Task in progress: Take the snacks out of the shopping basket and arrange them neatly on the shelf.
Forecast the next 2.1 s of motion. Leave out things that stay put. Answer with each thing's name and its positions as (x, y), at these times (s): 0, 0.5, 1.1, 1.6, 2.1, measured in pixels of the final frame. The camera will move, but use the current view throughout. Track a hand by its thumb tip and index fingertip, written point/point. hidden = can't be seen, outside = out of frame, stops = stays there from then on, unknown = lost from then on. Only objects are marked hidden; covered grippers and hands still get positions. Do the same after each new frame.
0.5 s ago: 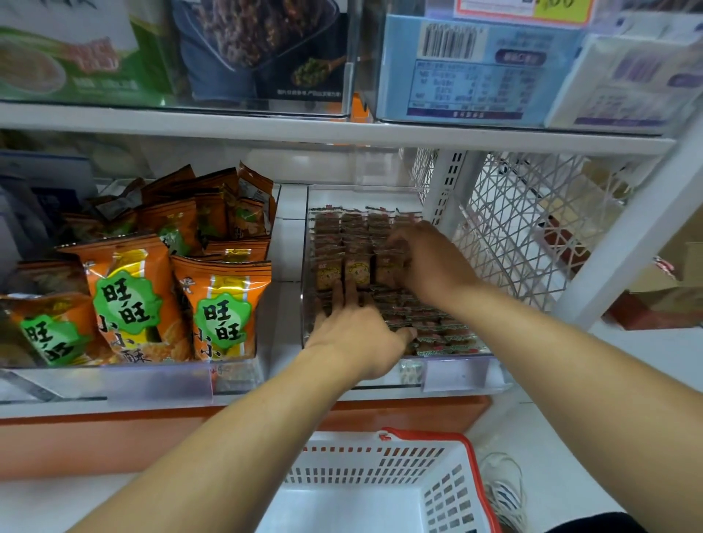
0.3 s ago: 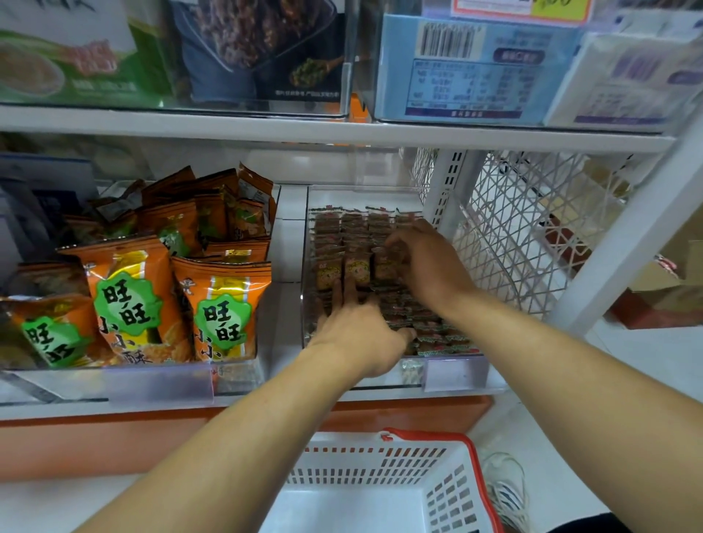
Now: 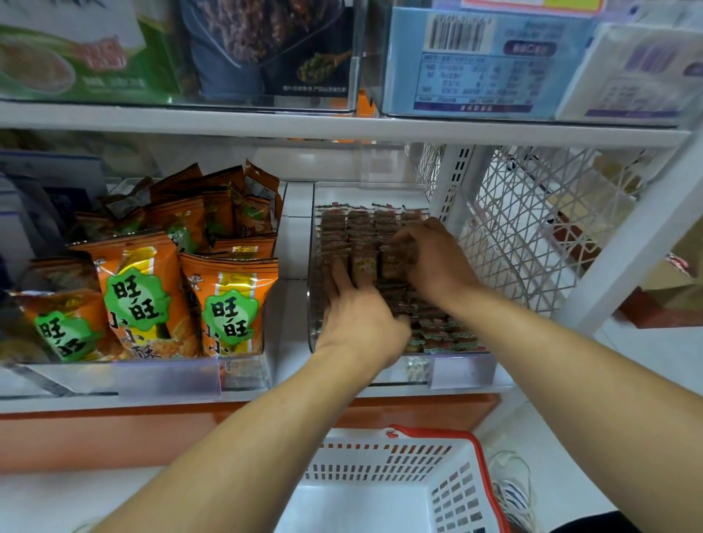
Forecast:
left hand: (404, 317)/(358, 261) (404, 315)/(363, 268) (407, 370)/(380, 302) (427, 344)/(379, 296) (426, 323)/(378, 295)
right hand: (413, 271)/(394, 243) (416, 256)/(408, 227) (401, 303)/(382, 278) (416, 267)/(400, 242) (416, 261)/(391, 245)

